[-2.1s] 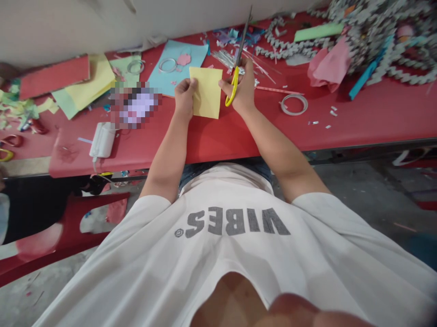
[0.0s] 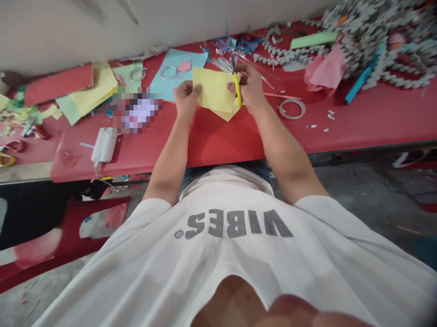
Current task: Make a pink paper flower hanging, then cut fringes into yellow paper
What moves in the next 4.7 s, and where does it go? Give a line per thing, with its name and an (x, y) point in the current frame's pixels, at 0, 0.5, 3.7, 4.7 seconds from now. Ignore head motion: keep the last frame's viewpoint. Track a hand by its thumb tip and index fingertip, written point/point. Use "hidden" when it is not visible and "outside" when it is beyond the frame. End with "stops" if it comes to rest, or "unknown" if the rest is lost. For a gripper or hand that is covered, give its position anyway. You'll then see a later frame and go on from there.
scissors with yellow and red handles: (236, 75) (245, 104) (239, 167) (238, 167)
small yellow paper sheet: (214, 90) (200, 90) (196, 126) (191, 119)
left hand: (193, 77)/(195, 86) (205, 112)/(206, 117) (203, 147)/(177, 120) (197, 149)/(191, 133)
right hand: (222, 82)/(234, 71) (239, 112)/(236, 103) (237, 183)/(228, 168) (235, 181)/(228, 167)

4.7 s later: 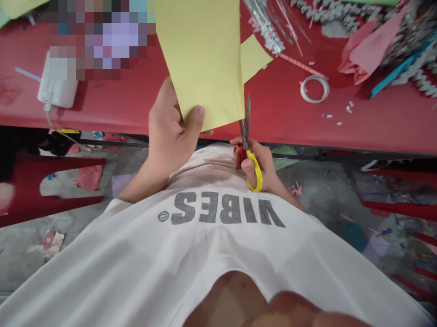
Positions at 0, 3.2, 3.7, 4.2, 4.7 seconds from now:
small yellow paper sheet: (203, 56) hidden (211, 80) stops

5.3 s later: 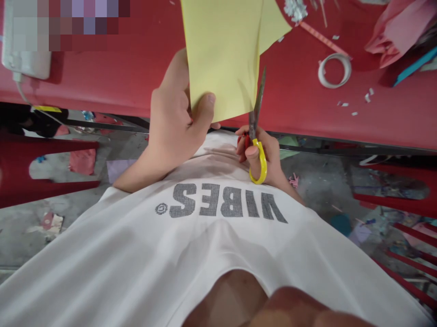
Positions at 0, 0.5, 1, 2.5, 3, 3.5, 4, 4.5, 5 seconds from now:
scissors with yellow and red handles: (253, 133) (254, 132) (253, 133) (257, 131) (255, 131) (256, 131) (258, 131) stops
small yellow paper sheet: (222, 47) (220, 46) (218, 45) (221, 27) (221, 35) (224, 35) (230, 47) (231, 63) (229, 59)
left hand: (218, 103)/(211, 53) (217, 103)/(215, 53) (216, 103)/(214, 51) (219, 98)/(213, 61) (220, 102)/(214, 66) (220, 104)/(212, 66) (221, 107)/(215, 71) (228, 115)/(224, 88) (226, 115)/(221, 83)
right hand: (249, 150)/(238, 137) (247, 147)/(238, 138) (244, 145)/(239, 140) (250, 144)/(241, 140) (240, 161)/(239, 137) unknown

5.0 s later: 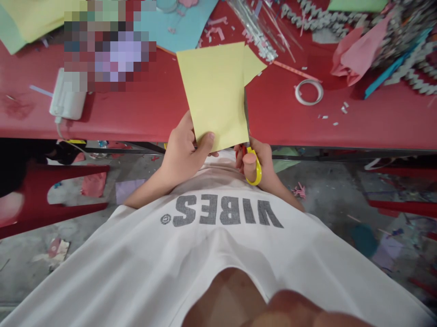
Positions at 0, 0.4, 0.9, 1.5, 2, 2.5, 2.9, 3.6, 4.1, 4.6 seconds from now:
scissors with yellow and red handles: (249, 146) (248, 147) (250, 148) (254, 148) (254, 143) (253, 139) (258, 133) (263, 110) (316, 91) (314, 90)
small yellow paper sheet: (215, 98) (216, 100) (220, 107) (225, 110) (225, 109) (225, 106) (229, 99) (171, 87) (169, 78) (174, 80)
small yellow paper sheet: (252, 65) (252, 65) (252, 65) (252, 65) (252, 65) (252, 65) (252, 65) (252, 65) (252, 65) (223, 97)
thin yellow paper sliver: hidden hidden hidden hidden hidden hidden hidden (233, 108) (278, 82) (278, 82)
left hand: (216, 136)/(212, 113) (217, 136)/(213, 115) (219, 139)/(217, 119) (222, 139)/(221, 123) (221, 138)/(220, 120) (221, 135)/(220, 117) (228, 128)/(226, 112) (172, 101)/(167, 91) (208, 99)/(203, 70) (214, 142)/(214, 118)
right hand: (247, 156)/(237, 153) (243, 157)/(235, 153) (247, 162)/(231, 145) (248, 150)/(236, 150) (249, 147)/(239, 151) (248, 146)/(242, 150) (254, 134)/(244, 142) (287, 95)/(246, 116) (332, 87)/(298, 95) (322, 87)/(286, 100)

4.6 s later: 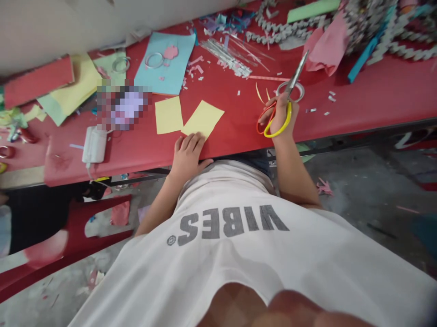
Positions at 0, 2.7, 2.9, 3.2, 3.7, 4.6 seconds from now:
scissors with yellow and red handles: (287, 94) (226, 66) (224, 65) (215, 74) (243, 51) (216, 77)
small yellow paper sheet: (203, 122) hidden (141, 19) outside outside outside
right hand: (291, 90)/(267, 107) (214, 65)/(219, 74) (213, 71)/(216, 73) (207, 83)/(207, 84) (218, 65)/(229, 54) (206, 87)/(209, 86)

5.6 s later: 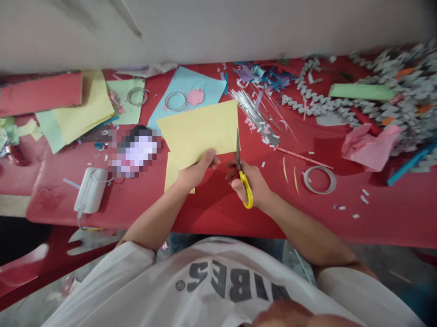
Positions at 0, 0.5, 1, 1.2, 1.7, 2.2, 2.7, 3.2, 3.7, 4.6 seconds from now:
scissors with yellow and red handles: (240, 167) (261, 150) (271, 146) (271, 145) (273, 148) (269, 145) (280, 145) (279, 142) (275, 142) (268, 141)
small yellow paper sheet: (200, 134) (190, 125) (206, 133) (209, 134) (214, 138) (216, 138) (224, 145) (233, 142) (230, 142) (223, 141)
left hand: (217, 146)/(216, 164) (200, 134)/(200, 145) (213, 142)/(207, 162) (215, 145)/(207, 166) (219, 150)/(210, 169) (220, 153)/(213, 169) (228, 159)/(222, 163) (211, 146)/(211, 132) (206, 143)/(197, 122) (199, 142)/(176, 114)
right hand: (230, 185)/(227, 170) (243, 152)/(245, 149) (243, 151)/(253, 137) (243, 153)/(254, 137) (246, 155)/(257, 139) (241, 155)/(249, 142) (247, 153)/(260, 135) (251, 150)/(261, 133) unknown

